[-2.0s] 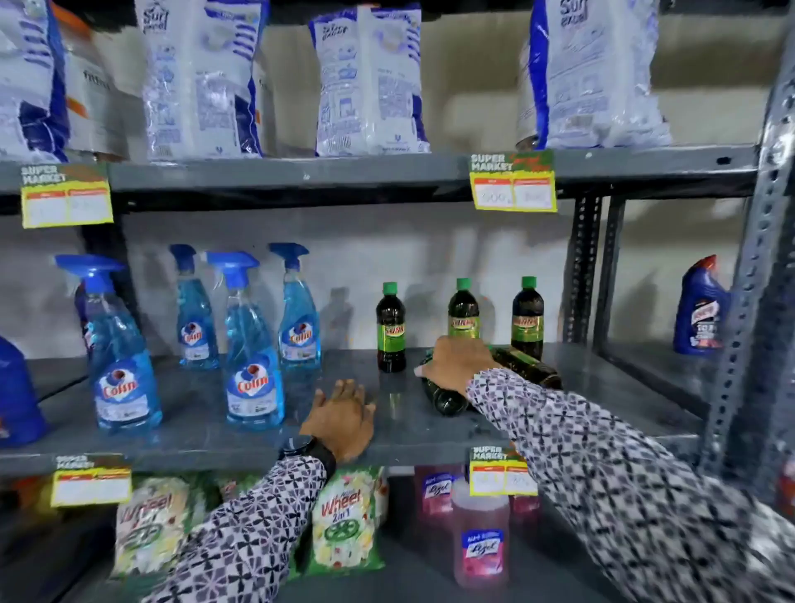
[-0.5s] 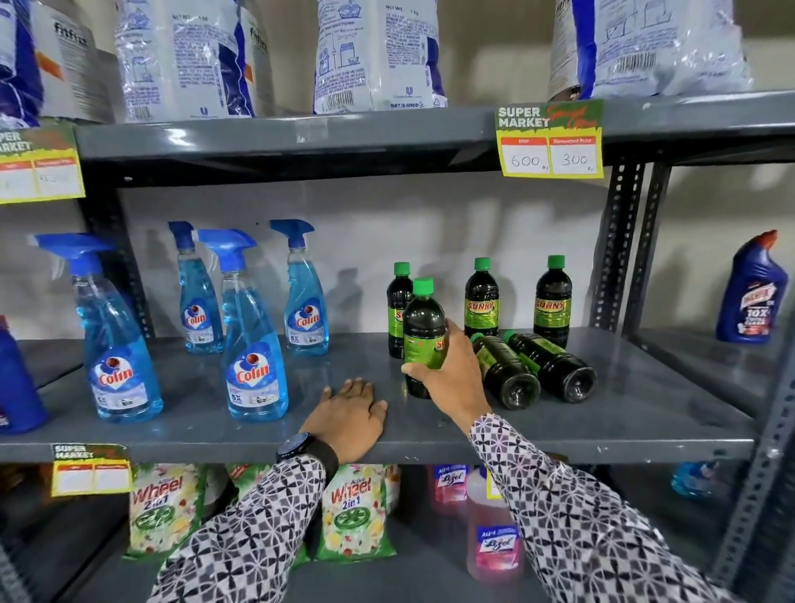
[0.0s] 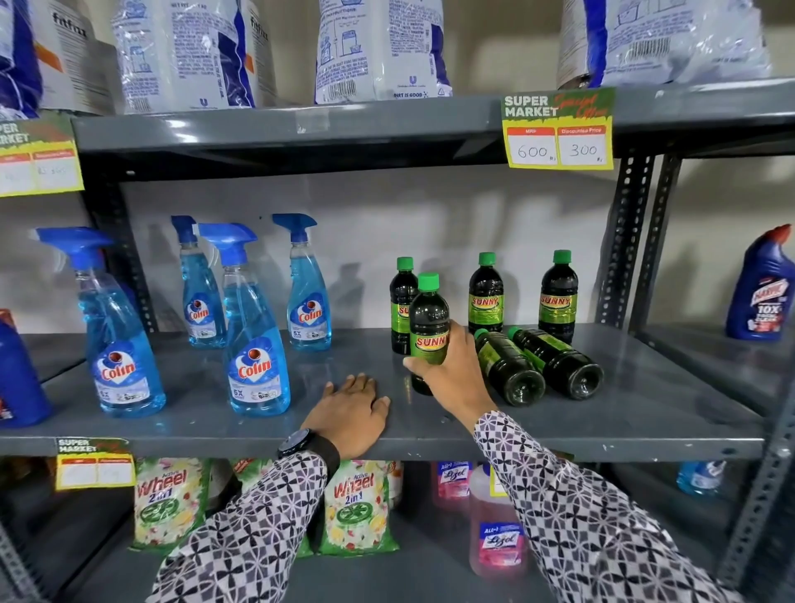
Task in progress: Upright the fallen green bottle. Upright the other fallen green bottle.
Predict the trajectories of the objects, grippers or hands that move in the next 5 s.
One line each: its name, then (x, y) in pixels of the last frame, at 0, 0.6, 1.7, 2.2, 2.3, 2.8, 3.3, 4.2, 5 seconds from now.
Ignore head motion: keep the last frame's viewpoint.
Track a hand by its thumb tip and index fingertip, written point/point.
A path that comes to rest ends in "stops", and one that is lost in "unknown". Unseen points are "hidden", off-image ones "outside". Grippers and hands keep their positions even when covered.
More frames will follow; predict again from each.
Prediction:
dark green Sunny bottle: (429, 339) (423, 355) (425, 367) stops
dark green Sunny bottle: (507, 367) (507, 367) (496, 372) (486, 355) (480, 327) (483, 335) (480, 335) (490, 348) (498, 365)
right hand: (405, 365)/(435, 325) (405, 394)/(434, 351) (471, 352)/(502, 354) (466, 350)/(494, 339) (461, 340)/(488, 321) (461, 356)/(495, 320) (471, 367)/(493, 326) (473, 386)/(495, 346) (574, 318)/(587, 308)

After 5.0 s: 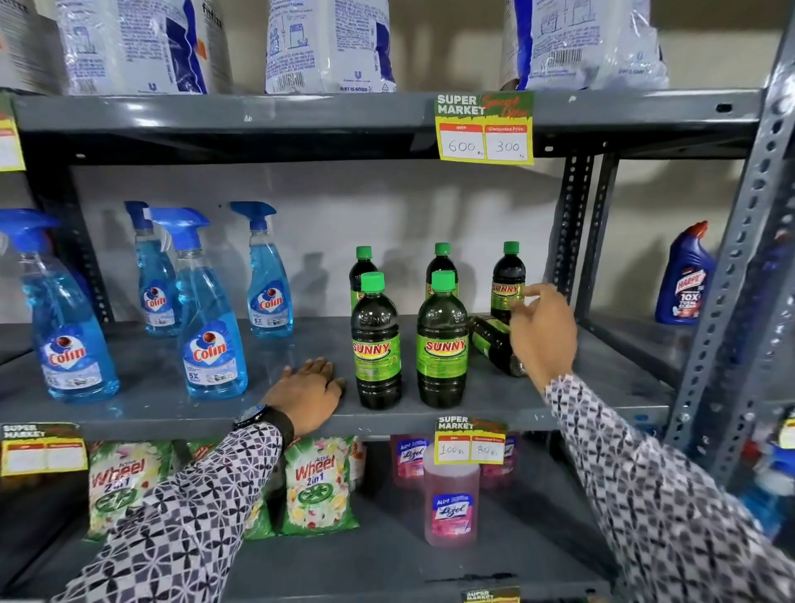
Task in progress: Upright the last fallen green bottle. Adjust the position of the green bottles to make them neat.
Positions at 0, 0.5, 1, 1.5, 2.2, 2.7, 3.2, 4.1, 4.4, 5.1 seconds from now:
dark green Sunny bottle: (375, 347) (375, 347) (375, 347) (375, 347) (375, 347) (375, 347) (376, 347) (347, 348) stops
dark green Sunny bottle: (442, 344) (442, 344) (442, 344) (442, 344) (442, 344) (442, 344) (442, 344) (442, 344) (442, 344) (462, 345)
dark green Sunny bottle: (496, 344) (495, 350) (500, 318) (498, 318) (510, 325) (525, 342) stops
left hand: (340, 379)/(330, 362) (340, 379)/(331, 362) (341, 378)/(332, 362) (341, 377)/(332, 361) (340, 378)/(331, 361) (342, 378)/(334, 366) (367, 382)/(361, 336) (335, 392)/(330, 345) (310, 384)/(315, 356) (449, 383)/(437, 340)
right hand: (513, 302)/(525, 293) (470, 346)/(495, 344) (473, 342)/(511, 321) (471, 339)/(496, 315) (487, 358)/(517, 323) (502, 372)/(543, 330) (398, 400)/(396, 361) (364, 407)/(369, 361) (453, 385)/(458, 354) (493, 407)/(487, 353)

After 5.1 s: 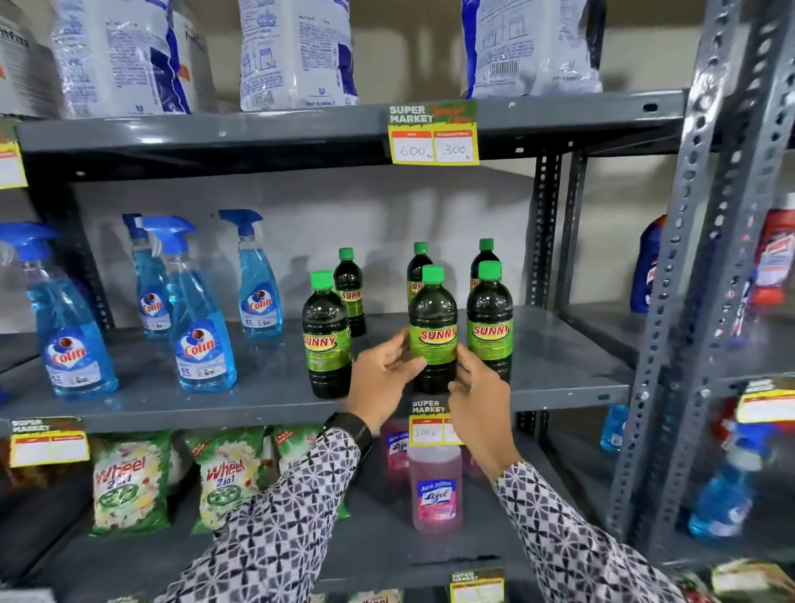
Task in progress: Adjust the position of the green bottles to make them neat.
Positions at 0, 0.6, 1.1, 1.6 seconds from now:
dark green Sunny bottle: (489, 327) (489, 327) (514, 325) (531, 329)
left hand: (419, 369)/(409, 330) (458, 365)/(457, 341) (501, 358)/(493, 339) (530, 363)/(516, 338)
right hand: (461, 391)/(457, 342) (519, 369)/(527, 334) (532, 349)/(530, 325) (546, 368)/(547, 330)

